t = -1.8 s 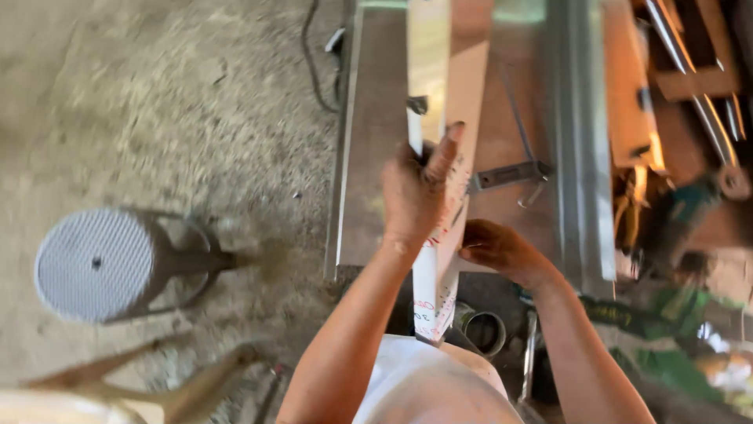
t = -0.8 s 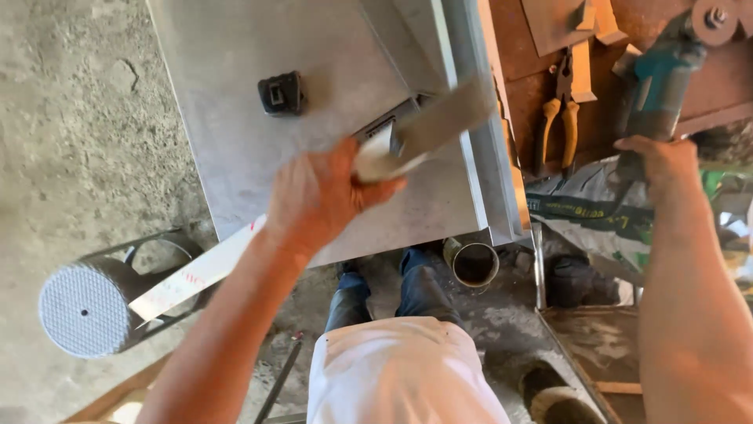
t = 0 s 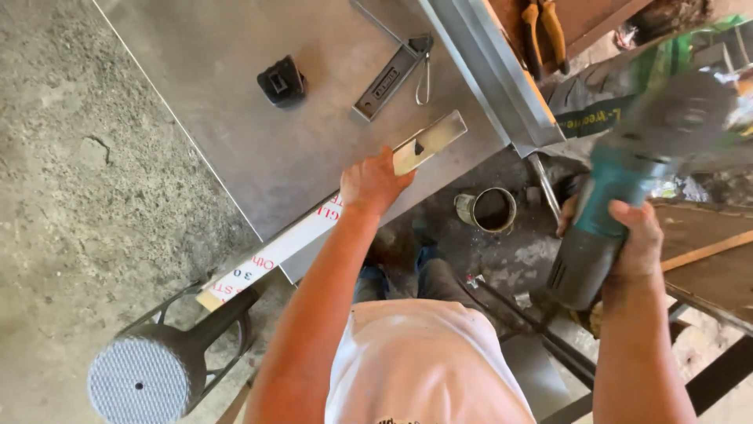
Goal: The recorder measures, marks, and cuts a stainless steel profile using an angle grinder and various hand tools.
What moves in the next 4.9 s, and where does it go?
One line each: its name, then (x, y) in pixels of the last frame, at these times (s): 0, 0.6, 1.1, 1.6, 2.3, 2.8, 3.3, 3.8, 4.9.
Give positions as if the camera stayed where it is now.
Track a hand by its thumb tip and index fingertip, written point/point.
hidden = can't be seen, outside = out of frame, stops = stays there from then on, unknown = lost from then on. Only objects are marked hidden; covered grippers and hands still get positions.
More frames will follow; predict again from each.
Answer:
teal angle grinder: (624, 188) (621, 216) (607, 204) (585, 189) (574, 168) (564, 168) (560, 167) stops
left hand: (412, 178)/(386, 167) (395, 186)/(387, 165) (396, 181)/(386, 157) (391, 178)/(387, 163) (390, 176)/(388, 159) (390, 176)/(389, 159) (389, 175)/(389, 160) (393, 175)/(391, 160) (395, 176)/(393, 163)
right hand: (604, 213)/(590, 192) (597, 194)/(559, 194) (580, 163)/(556, 170) (529, 185)/(539, 167) (518, 180)/(530, 160) (516, 180)/(528, 162) (516, 179)/(528, 161) (517, 178)/(528, 160) (517, 173)/(524, 157)

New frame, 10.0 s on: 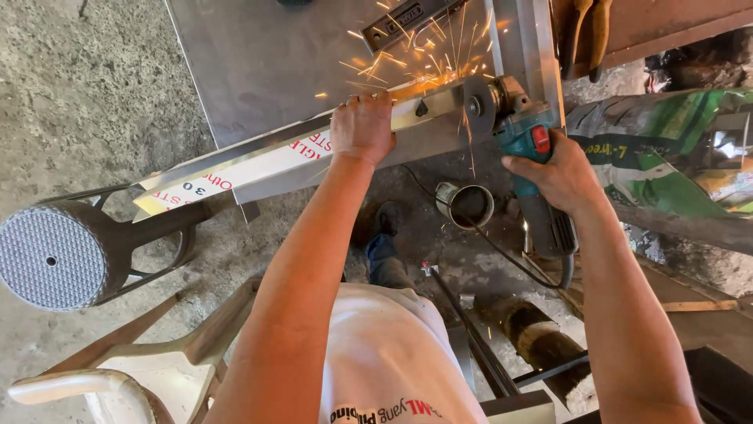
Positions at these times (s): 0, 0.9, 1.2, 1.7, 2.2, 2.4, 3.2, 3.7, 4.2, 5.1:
stainless steel channel profile with white film: (304, 147) (303, 150) (302, 147) (301, 144) (302, 143) (306, 150) (307, 160) stops
teal angle grinder: (535, 160) (535, 160) (536, 157) (537, 160) (536, 160) (540, 166) (538, 192) (537, 195) (538, 190) (535, 177)
left hand: (382, 124)/(381, 106) (380, 124)/(379, 107) (381, 126)/(379, 108) (380, 123)/(378, 105) (380, 124)/(378, 106) (389, 133)/(378, 103) (413, 155)/(380, 101) stops
right hand: (509, 162)/(526, 147) (507, 161)/(525, 146) (507, 160)/(525, 143) (508, 163)/(525, 147) (507, 164)/(525, 147) (513, 168)/(529, 150) (513, 191)/(528, 176) (512, 193)/(527, 178) (513, 190)/(530, 175) (509, 178)/(524, 166)

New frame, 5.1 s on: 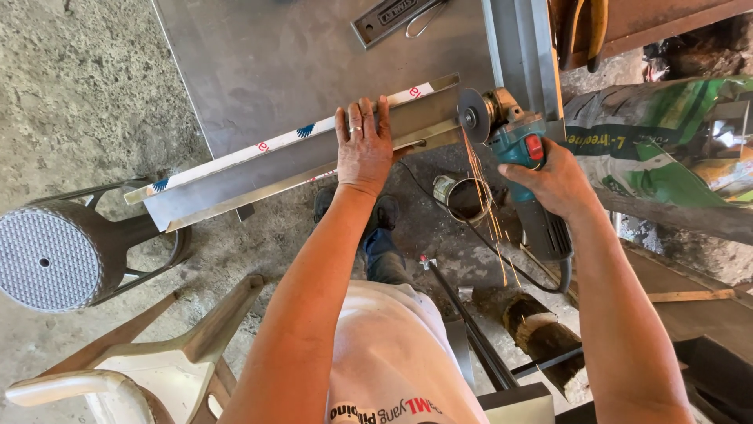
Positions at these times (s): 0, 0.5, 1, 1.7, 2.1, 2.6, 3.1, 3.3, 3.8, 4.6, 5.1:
stainless steel channel profile with white film: (300, 158) (299, 157) (301, 156) (301, 156) (300, 156) (300, 156) (298, 158) (299, 159) (302, 160) (302, 140) (292, 131)
teal angle grinder: (529, 170) (527, 185) (529, 185) (530, 183) (531, 180) (532, 179) (534, 180) (535, 177) (536, 182) (699, 34) outside
left hand: (409, 151)/(379, 96) (410, 149)/(380, 97) (395, 141)/(381, 97) (411, 151)/(383, 99) (413, 152)/(383, 99) (415, 151)/(384, 98) (413, 152)/(384, 98) (413, 146)/(386, 98) (403, 140)/(390, 98) (409, 131)/(392, 88) (398, 112)/(379, 87)
right hand: (503, 171)/(518, 159) (503, 184)/(519, 169) (503, 184)/(519, 171) (503, 184)/(519, 171) (503, 180)/(518, 168) (506, 179)/(521, 167) (506, 179)/(521, 164) (507, 176)/(520, 160) (517, 172)/(525, 164) (701, 23)/(692, 22) outside

